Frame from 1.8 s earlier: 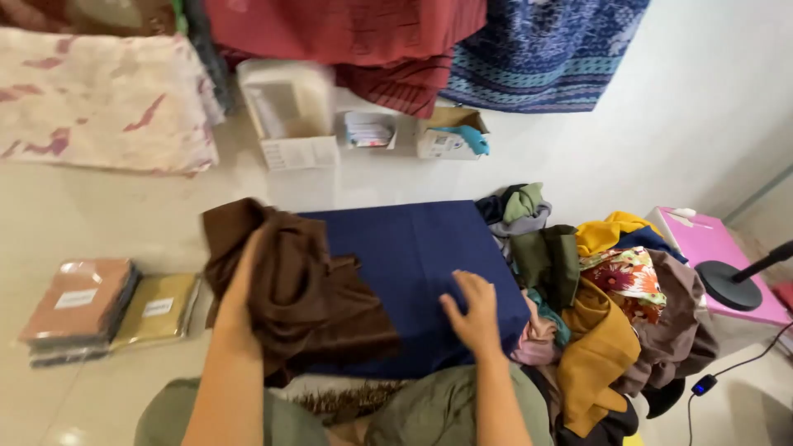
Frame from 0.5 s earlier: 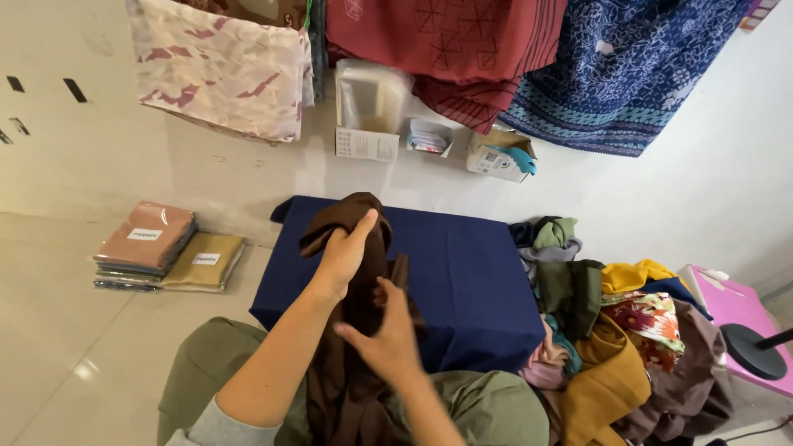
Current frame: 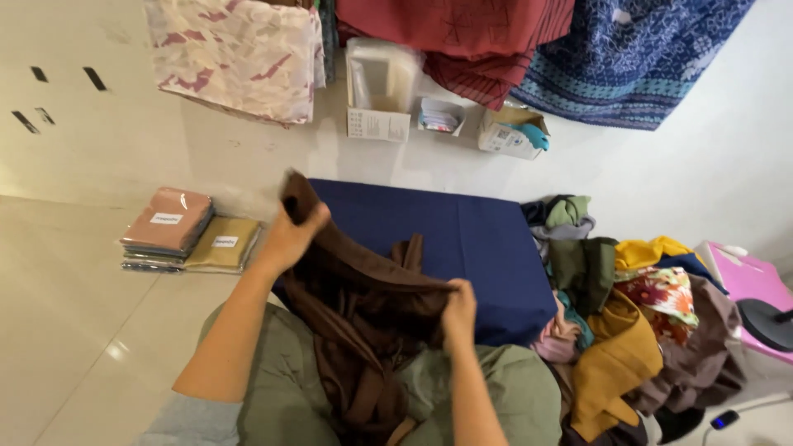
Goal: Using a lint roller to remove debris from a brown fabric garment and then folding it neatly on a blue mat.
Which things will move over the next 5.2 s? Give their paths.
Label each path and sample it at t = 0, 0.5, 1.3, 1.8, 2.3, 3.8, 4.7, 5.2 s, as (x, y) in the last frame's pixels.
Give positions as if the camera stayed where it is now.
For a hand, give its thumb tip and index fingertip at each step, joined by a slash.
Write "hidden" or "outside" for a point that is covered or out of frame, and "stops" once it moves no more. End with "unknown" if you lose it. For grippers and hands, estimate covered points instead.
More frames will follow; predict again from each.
brown fabric garment: (365, 316) (379, 350) (395, 323) (401, 233) (390, 246) stops
left hand: (334, 211)/(301, 199) (349, 354)/(351, 309) (244, 220)/(226, 227) (287, 189)/(297, 179) (304, 202)/(300, 197) (301, 193)/(299, 188) (306, 187)/(309, 186) (304, 192)/(302, 176)
right hand: (452, 299)/(445, 284) (422, 356)/(412, 347) (614, 310)/(617, 289) (553, 193)/(555, 190) (498, 218)/(506, 218) (502, 221)/(502, 222) (513, 212)/(515, 216) (518, 215)/(526, 215)

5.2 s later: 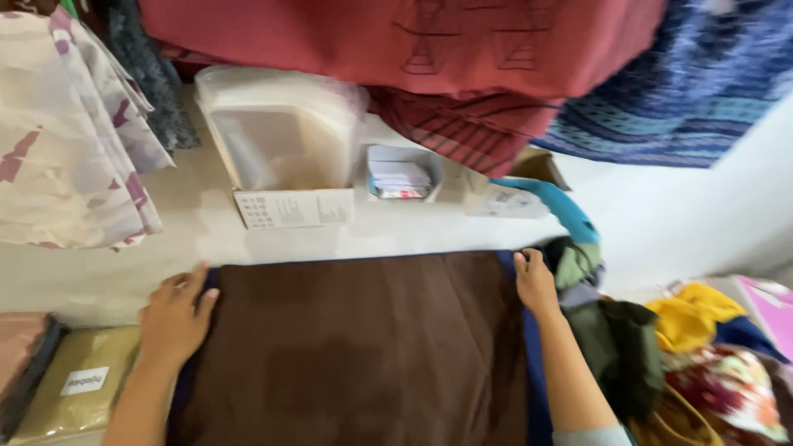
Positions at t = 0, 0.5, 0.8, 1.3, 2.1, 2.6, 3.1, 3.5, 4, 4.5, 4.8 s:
brown fabric garment: (357, 351) (352, 409) outside (362, 435) (375, 426) (375, 416) (380, 422) (384, 417) (378, 406) stops
blue-handled lint roller: (555, 202) (555, 202) (555, 202) (555, 202) (555, 202) (555, 202) (555, 202) (555, 202) (555, 202) (535, 161) (578, 250)
left hand: (210, 294)/(202, 269) (183, 433)/(167, 441) outside outside outside outside outside outside outside (150, 417)/(159, 415) (165, 409)/(170, 409)
right hand: (518, 261)/(526, 258) (520, 405)/(540, 404) (502, 430)/(525, 439) (535, 435)/(569, 422) (542, 421)/(561, 404) (572, 419)/(581, 409) (564, 429)/(593, 419) (574, 431)/(594, 413) (589, 372)/(601, 362) (556, 190)/(572, 146) (562, 348)/(603, 303)

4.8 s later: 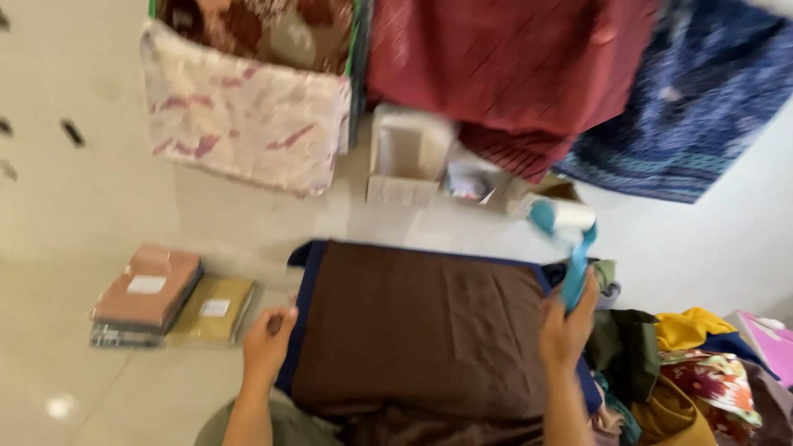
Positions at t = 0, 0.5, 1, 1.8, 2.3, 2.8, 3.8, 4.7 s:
blue-handled lint roller: (570, 235) (355, 333) (338, 291) (365, 255) (428, 402) (400, 259) (435, 272) (475, 308)
left hand: (292, 314)/(290, 319) (299, 313)/(298, 315) (305, 315)/(299, 315) (345, 308)/(331, 286) (346, 309)/(334, 287) (344, 310)/(334, 289) (363, 328)/(350, 300) (361, 332)/(348, 305)
right hand: (557, 296)/(584, 269) (369, 365)/(372, 337) (352, 321)/(354, 296) (371, 280)/(380, 258) (447, 410)/(448, 381) (405, 285)/(416, 262) (442, 296)/(453, 275) (485, 335)/(495, 311)

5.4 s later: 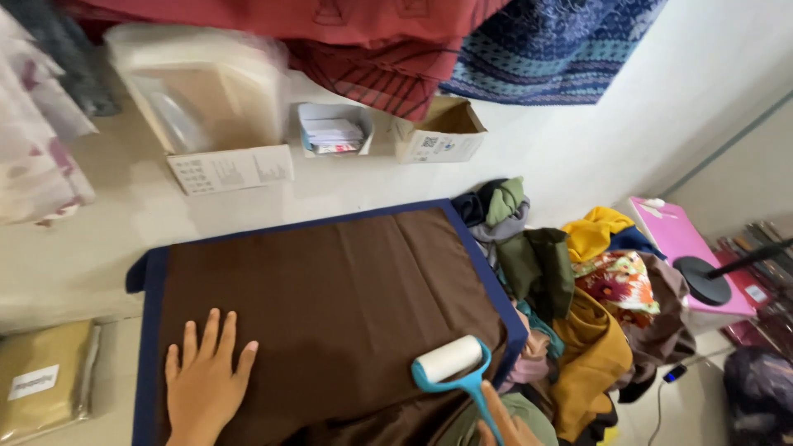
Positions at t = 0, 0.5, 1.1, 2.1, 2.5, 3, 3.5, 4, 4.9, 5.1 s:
brown fabric garment: (325, 325) (325, 325) (325, 325) (325, 325) (325, 325) (325, 325) (345, 358) stops
blue-handled lint roller: (455, 368) (408, 216) (499, 340) (488, 299) (513, 257) (474, 115) (478, 138) stops
left hand: (254, 350)/(229, 318) (254, 353)/(229, 323) (253, 354)/(226, 324) (248, 351)/(222, 323) (215, 350)/(188, 321) (184, 325)/(161, 312) (162, 423)/outside outside outside outside
right hand: (483, 418)/(487, 380) (422, 248)/(429, 222) (522, 395)/(526, 353) (511, 343)/(514, 308) (549, 311)/(554, 274) (493, 148)/(509, 124) (511, 326)/(519, 338) (495, 353)/(515, 349) (506, 371)/(506, 350) (523, 359)/(525, 337)

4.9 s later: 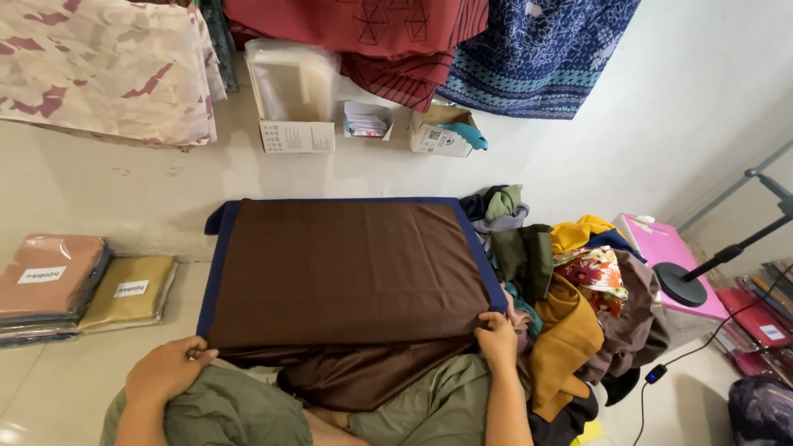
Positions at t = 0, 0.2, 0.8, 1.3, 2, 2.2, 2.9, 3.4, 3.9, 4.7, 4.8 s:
brown fabric garment: (347, 291) (346, 287) (342, 291) (345, 294) (346, 291) (346, 286) (340, 291) (337, 257) (335, 261) stops
left hand: (211, 352)/(204, 361) (198, 340)/(202, 337) (186, 307)/(186, 304) (187, 347)/(195, 340) (193, 355)/(207, 306) (177, 314)/(195, 263) (170, 347)/(194, 292) (197, 224)/(205, 185) (222, 231)/(232, 209) (263, 292)/(251, 303) (270, 297)/(253, 316)
right hand: (479, 333)/(482, 318) (493, 322)/(496, 305) (477, 310)/(491, 283) (491, 338)/(496, 328) (503, 337)/(497, 289) (497, 287)/(507, 249) (505, 319)/(500, 273) (473, 208)/(461, 179) (443, 217)/(432, 201) (411, 287)/(415, 289) (402, 289)/(410, 288)

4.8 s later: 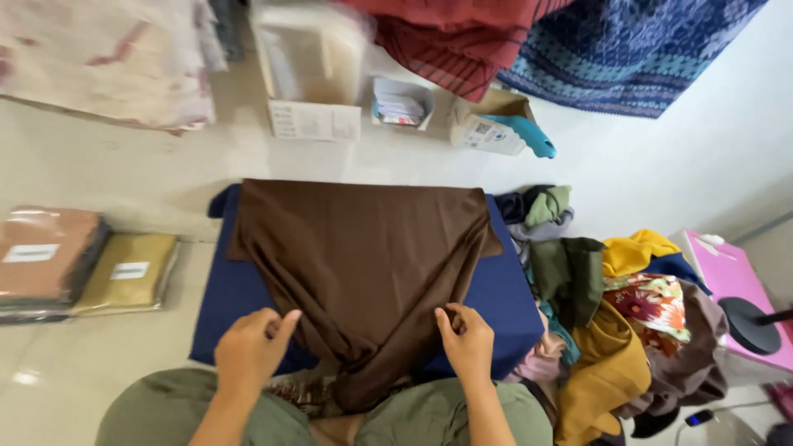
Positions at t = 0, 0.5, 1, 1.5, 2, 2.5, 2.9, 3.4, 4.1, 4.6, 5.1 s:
brown fabric garment: (365, 275) (373, 284) (398, 289) (393, 294) (384, 304) (375, 289) stops
blue-handled lint roller: (525, 131) (525, 131) (525, 131) (525, 131) (525, 131) (525, 131) (525, 131) (517, 133) (314, 304) (270, 237) (358, 300)
left hand: (291, 315)/(271, 334) (302, 328)/(290, 338) (285, 331)/(284, 330) (253, 322)/(252, 324) (236, 333)/(216, 329) (279, 300)/(271, 271) (298, 296)/(285, 262) (235, 279)/(227, 257) (199, 269)/(204, 257) (211, 277)/(212, 262) (287, 286)/(274, 262)
right hand: (443, 312)/(452, 311) (445, 313)/(451, 321) (573, 327)/(564, 331) (549, 328)/(548, 325) (541, 331)/(537, 333) (393, 324)/(386, 302) (492, 268)/(503, 246) (524, 144)/(536, 128) (341, 343)/(333, 313) (285, 266)/(286, 241) (379, 347)/(376, 315)

